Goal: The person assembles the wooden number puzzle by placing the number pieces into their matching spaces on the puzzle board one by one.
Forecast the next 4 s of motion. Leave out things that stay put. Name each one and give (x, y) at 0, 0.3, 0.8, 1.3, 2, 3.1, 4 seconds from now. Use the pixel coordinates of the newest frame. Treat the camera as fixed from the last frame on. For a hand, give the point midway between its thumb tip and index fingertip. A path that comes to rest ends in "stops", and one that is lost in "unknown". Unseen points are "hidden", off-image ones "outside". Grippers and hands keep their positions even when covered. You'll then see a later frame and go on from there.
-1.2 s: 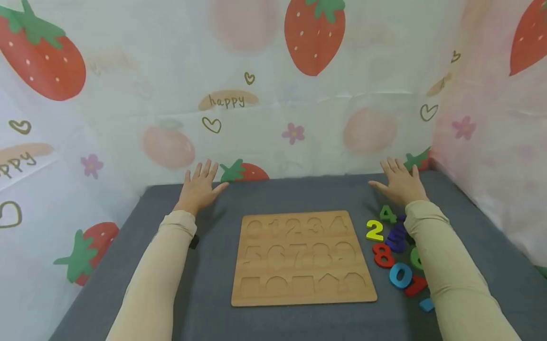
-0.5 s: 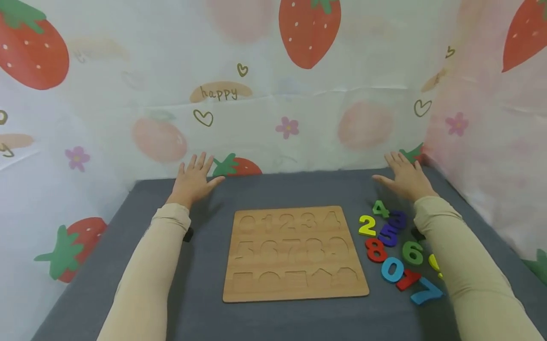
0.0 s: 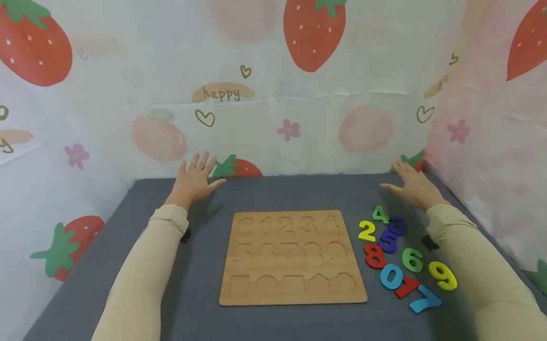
right hand: (375, 175) (375, 181) (374, 190) (372, 202) (373, 206) (369, 210) (369, 210)

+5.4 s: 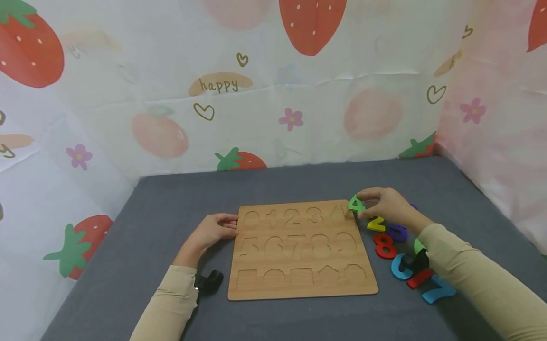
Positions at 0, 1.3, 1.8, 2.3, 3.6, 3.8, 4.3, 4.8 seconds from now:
green number 4 piece: (356, 205) (338, 215) stops
right hand: (348, 203) (330, 211) (331, 211) (331, 212) (353, 207) (354, 208) (361, 210) (363, 213)

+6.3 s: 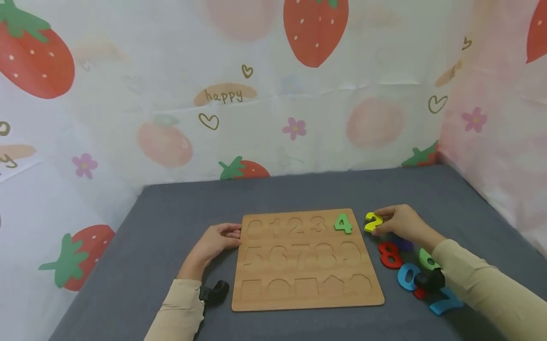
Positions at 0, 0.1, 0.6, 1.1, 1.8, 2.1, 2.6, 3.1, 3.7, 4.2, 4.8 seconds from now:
yellow number 2 piece: (373, 222) (370, 219) (342, 218) (320, 219) (299, 225) (297, 225) stops
right hand: (361, 219) (358, 217) (333, 214) (313, 216) (294, 220) (292, 220) (289, 222) (292, 222) (315, 211) (336, 202) (362, 201)

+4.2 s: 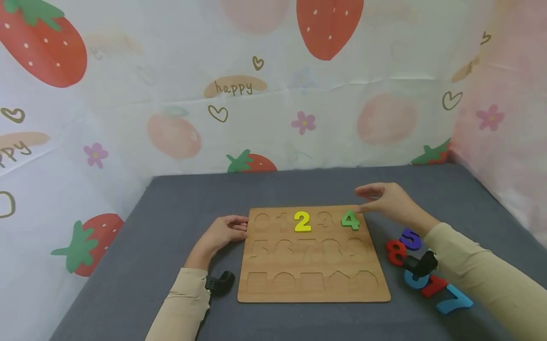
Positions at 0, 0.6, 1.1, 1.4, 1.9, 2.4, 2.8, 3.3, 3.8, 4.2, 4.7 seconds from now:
purple number 3 piece: (423, 221) (423, 221) (423, 221) (423, 221) (422, 220) (422, 220) (422, 220) (421, 218) (396, 206) (361, 208) (338, 214)
right hand: (345, 198) (371, 198) (395, 203) (402, 204) (409, 210) (408, 214) (409, 217) (407, 216) (381, 205) (349, 206) (329, 211)

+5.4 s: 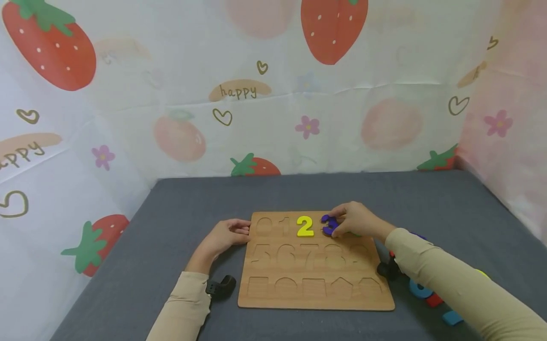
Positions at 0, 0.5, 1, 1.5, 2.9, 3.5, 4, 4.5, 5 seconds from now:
red number 8 piece: (392, 255) (392, 255) (392, 255) (392, 255) (392, 255) (400, 263) (399, 262) (379, 252) (348, 251)
right hand: (321, 221) (321, 222) (322, 218) (349, 212) (384, 244) (384, 253) (382, 255) (363, 247) (336, 246)

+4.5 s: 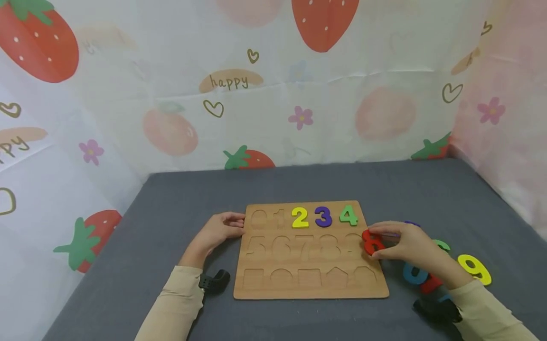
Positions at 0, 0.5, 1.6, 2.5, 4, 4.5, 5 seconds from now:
red number 8 piece: (373, 242) (341, 242) (329, 246) stops
purple number 5 piece: (412, 224) (412, 224) (412, 224) hidden (409, 231) (400, 227) (346, 224)
right hand: (358, 238) (330, 238) (318, 241) (359, 221) (395, 228) (386, 223) (339, 220)

